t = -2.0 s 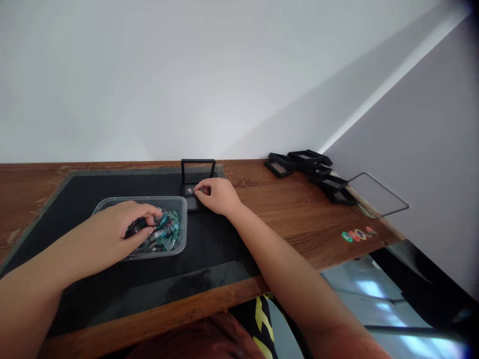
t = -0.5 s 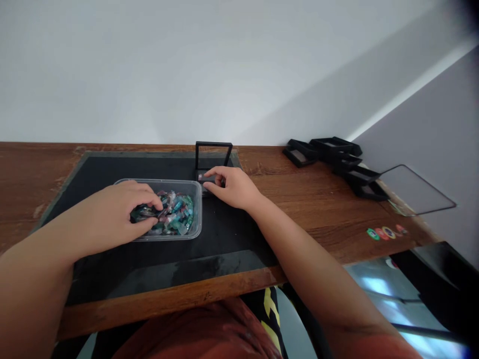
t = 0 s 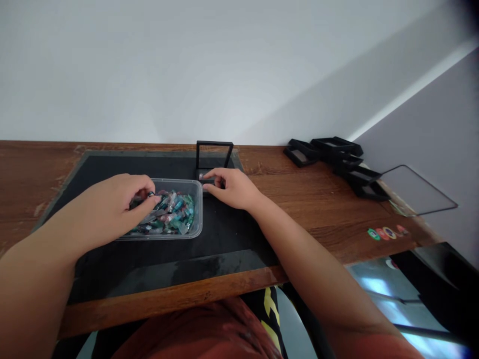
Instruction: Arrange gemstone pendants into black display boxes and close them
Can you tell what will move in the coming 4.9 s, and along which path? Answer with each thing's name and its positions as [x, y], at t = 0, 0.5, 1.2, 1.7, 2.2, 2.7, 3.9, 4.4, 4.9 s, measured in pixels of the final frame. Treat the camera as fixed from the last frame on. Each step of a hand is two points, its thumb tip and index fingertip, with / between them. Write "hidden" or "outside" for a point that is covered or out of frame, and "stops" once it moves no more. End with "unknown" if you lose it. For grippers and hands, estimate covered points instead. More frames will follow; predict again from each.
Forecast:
left hand: [156, 199]/[152, 199] [163, 209]/[166, 204] [169, 213]/[170, 212] [168, 214]/[171, 216] [166, 210]/[170, 219] [164, 206]/[165, 207] [162, 215]/[167, 219] [166, 217]/[169, 223] [166, 220]/[165, 225]

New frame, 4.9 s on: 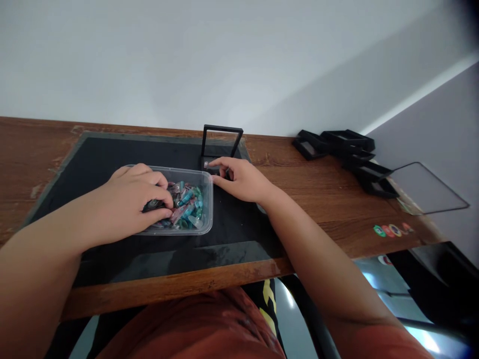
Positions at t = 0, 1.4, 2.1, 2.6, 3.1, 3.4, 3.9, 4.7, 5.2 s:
small pink pendant: hidden [192, 183] [196, 180] [217, 161] [211, 165] [210, 164] [210, 165] hidden hidden
left hand: [169, 208]/[168, 214] [179, 188]/[183, 194] [179, 185]/[186, 182] [175, 201]/[168, 202] [165, 204]/[169, 202] [164, 204]/[159, 208] [161, 201]/[165, 202] [165, 174]/[162, 146] [162, 173]/[168, 154]
right hand: [209, 178]/[207, 168] [194, 188]/[192, 186] [196, 186]/[194, 185] [220, 162]/[219, 169] [213, 167]/[212, 171] [213, 166]/[212, 166] [211, 167]/[207, 167] [211, 165]/[208, 170] [209, 168]/[207, 172]

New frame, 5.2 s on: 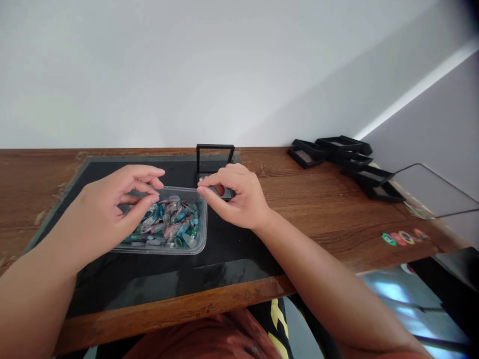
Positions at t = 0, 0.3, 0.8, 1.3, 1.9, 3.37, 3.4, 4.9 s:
small translucent pink pendant: hidden hidden hidden [161, 214] [168, 223] [198, 189] [198, 189] [209, 179]
left hand: [156, 195]/[161, 176] [156, 198]/[169, 185] [160, 202]/[167, 169] [166, 205]/[164, 169] [182, 211]/[177, 181] [162, 193]/[159, 179] [160, 192]/[158, 181] [163, 206]/[169, 205]
right hand: [200, 188]/[200, 191] [200, 190]/[199, 192] [199, 191]/[198, 193] [198, 193]/[198, 195] [167, 232]/[172, 218] [199, 192]/[195, 188] [200, 191]/[198, 191] [210, 182]/[208, 177]

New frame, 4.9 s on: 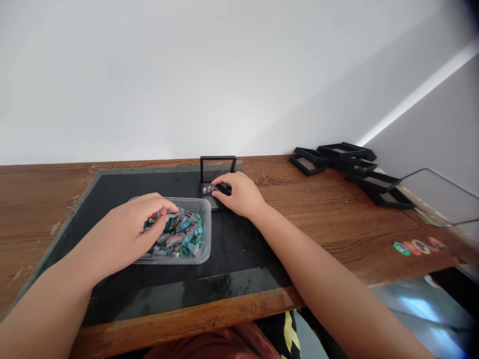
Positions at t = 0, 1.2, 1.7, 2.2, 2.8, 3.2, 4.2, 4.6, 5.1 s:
left hand: [169, 216]/[175, 215] [170, 215]/[174, 212] [168, 206]/[171, 209] [173, 224]/[169, 219] [166, 227]/[168, 223] [167, 233]/[170, 228] [166, 212]/[168, 211] [161, 211]/[163, 207] [176, 241]/[182, 233]
right hand: [214, 192]/[211, 187] [214, 195]/[213, 197] [214, 193]/[216, 194] [209, 196]/[210, 194] [207, 199]/[207, 190] [207, 199]/[207, 186] [207, 203]/[207, 191] stops

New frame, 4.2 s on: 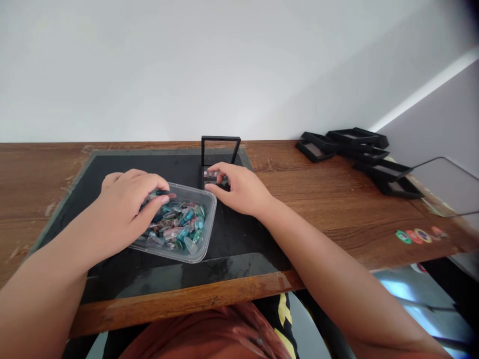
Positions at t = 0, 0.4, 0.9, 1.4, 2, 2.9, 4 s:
glittery pink oblong pendant: hidden hidden hidden [173, 207] [179, 199] [186, 207] [192, 193]
left hand: [165, 195]/[167, 195] [159, 193]/[162, 190] [175, 225]/[182, 217] [169, 209]/[172, 208] [174, 200]/[173, 200] [182, 205]/[180, 211] [175, 231]/[168, 230]
right hand: [208, 187]/[208, 175] [208, 186]/[208, 177] [208, 187]/[209, 174] [208, 187]/[209, 168] [207, 184]/[206, 174] [187, 219]/[182, 199] [195, 205]/[186, 183]

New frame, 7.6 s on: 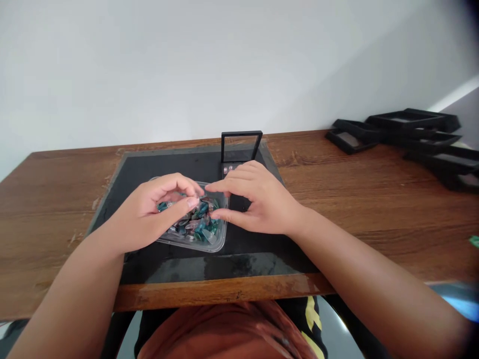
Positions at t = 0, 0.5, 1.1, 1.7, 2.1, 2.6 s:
pink and silver pendant: [198, 197] [206, 205] [201, 207] [246, 168] [241, 167] [238, 158]
left hand: [195, 200]/[193, 203] [199, 206]/[200, 208] [200, 211]/[199, 209] [194, 210]/[192, 200] stops
right hand: [210, 218]/[206, 192] [209, 212]/[200, 199] [217, 209]/[198, 203] [246, 173]/[246, 170] [245, 173]/[240, 166] [238, 166]/[237, 155]

